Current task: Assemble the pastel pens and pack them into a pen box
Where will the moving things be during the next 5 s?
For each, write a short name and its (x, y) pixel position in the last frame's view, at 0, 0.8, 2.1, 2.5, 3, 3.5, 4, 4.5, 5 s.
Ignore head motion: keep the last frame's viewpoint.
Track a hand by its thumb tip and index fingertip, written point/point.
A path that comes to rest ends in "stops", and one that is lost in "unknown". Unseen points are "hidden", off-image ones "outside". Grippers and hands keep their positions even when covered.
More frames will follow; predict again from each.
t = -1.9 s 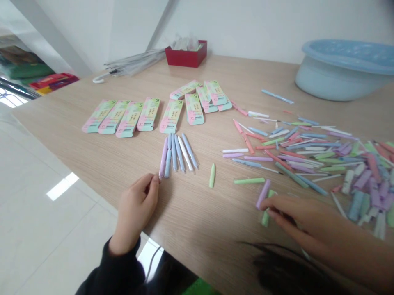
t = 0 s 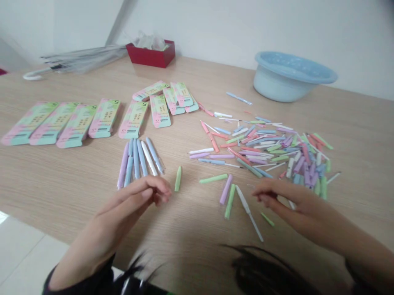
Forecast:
purple pen barrel: (220, 157) hidden (226, 151) (227, 157) (218, 157) (213, 173) (207, 169) (209, 176) (221, 194)
left hand: (153, 188)/(165, 200) (212, 159)/(213, 156) (202, 157)/(199, 154) (229, 169)/(231, 168) (219, 165)/(218, 174) (224, 175)/(210, 188) (216, 173)/(212, 181) (214, 178)/(211, 183) (225, 195)/(214, 194)
right hand: (260, 195)/(250, 198) (230, 155)/(231, 160) (233, 151)/(227, 152) (229, 158)/(223, 157) (283, 180)/(273, 179) (271, 158)/(263, 159) (235, 179)/(232, 186) (224, 182)/(225, 187) (284, 190)/(279, 190)

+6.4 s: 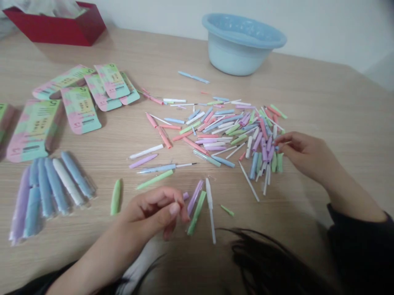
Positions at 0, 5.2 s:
right hand: (276, 146)/(273, 145) (319, 160)/(319, 162)

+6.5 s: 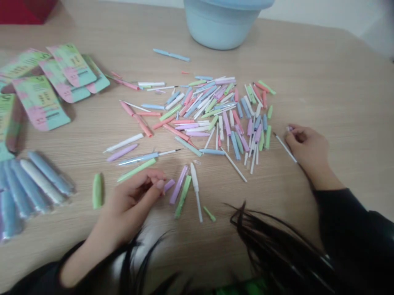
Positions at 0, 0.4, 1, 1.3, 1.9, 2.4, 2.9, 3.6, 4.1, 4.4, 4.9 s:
small purple pen plunger: (291, 129) hidden hidden hidden hidden hidden (225, 156) (196, 192) (174, 215) (169, 219) (174, 214)
white pen refill: (286, 147) (254, 151) (261, 168) stops
left hand: (165, 183)/(168, 188) (169, 199)/(178, 201) (180, 202)/(188, 203) (184, 195)/(193, 196) (195, 201)/(202, 202) (189, 195)/(196, 196) (183, 176)/(188, 181) (189, 186)/(195, 193) (189, 190)/(194, 195) stops
right hand: (287, 135)/(288, 137) (258, 133)/(258, 134) (262, 131)/(263, 132) (262, 129)/(258, 127) (270, 127)/(263, 125) (247, 125)/(245, 128) (237, 144)/(229, 144) (204, 172)/(209, 169) (190, 187)/(199, 184) (189, 187)/(197, 185) (192, 184)/(198, 185)

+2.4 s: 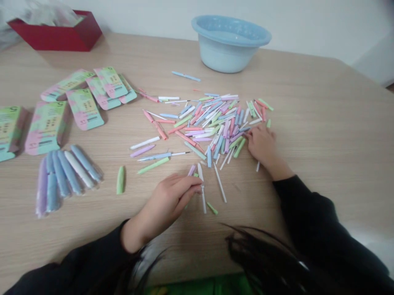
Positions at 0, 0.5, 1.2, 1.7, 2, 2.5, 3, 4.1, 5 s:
small purple pen plunger: hidden (227, 149) (208, 167) (194, 179) (191, 181) (193, 182) (188, 184) (207, 165) (218, 170)
left hand: (197, 186)/(203, 189) (194, 168)/(197, 174) (198, 177)/(202, 184) (198, 179)/(202, 185) (198, 180)/(201, 188) (198, 179)/(202, 186) (200, 181)/(195, 184) (195, 174)/(192, 179) (197, 174)/(197, 174)
right hand: (248, 134)/(247, 137) (238, 145)/(231, 144) (211, 162)/(215, 161) (201, 172)/(207, 172) (200, 172)/(205, 172) (202, 172)/(206, 173) (199, 179)/(195, 179) (215, 164)/(213, 162) (224, 166)/(220, 168)

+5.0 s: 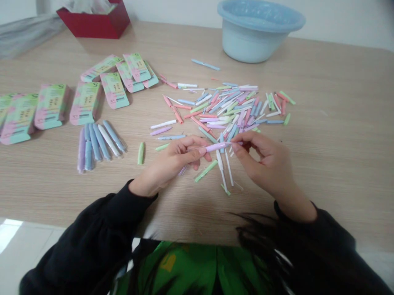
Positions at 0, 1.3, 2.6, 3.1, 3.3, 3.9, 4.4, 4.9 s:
purple pen barrel: (213, 147) (215, 155) (199, 148) (195, 147) (197, 146) (196, 141) (198, 155) (205, 148)
left hand: (209, 151)/(208, 151) (217, 158)/(225, 165) (199, 145)/(194, 150) (193, 145)/(191, 149) (197, 144)/(193, 149) (194, 137)/(190, 142) (211, 158)/(214, 162) (207, 153)/(208, 159)
right hand: (235, 147)/(232, 148) (222, 152)/(224, 139) (222, 149)/(219, 146) (220, 151)/(221, 152) (217, 155)/(215, 150) (216, 153)/(213, 153) (215, 156)/(210, 156) (216, 156)/(209, 149)

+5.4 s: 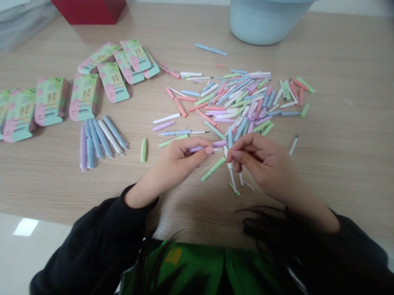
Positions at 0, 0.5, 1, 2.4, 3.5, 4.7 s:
purple pen barrel: (208, 147) (213, 149) (211, 148) (224, 153) (224, 158) (233, 140)
small purple pen plunger: hidden (234, 151) (223, 151) (246, 147) (243, 154) hidden
left hand: (214, 151)/(216, 158) (217, 152)/(215, 160) (216, 152)/(215, 159) (214, 152)/(228, 151) (218, 158)/(227, 160) (236, 156)/(241, 154)
right hand: (230, 153)/(233, 157) (237, 153)/(225, 152) (236, 155)/(228, 154) (250, 145)/(245, 145) (241, 155)/(240, 155) (254, 158)/(268, 120)

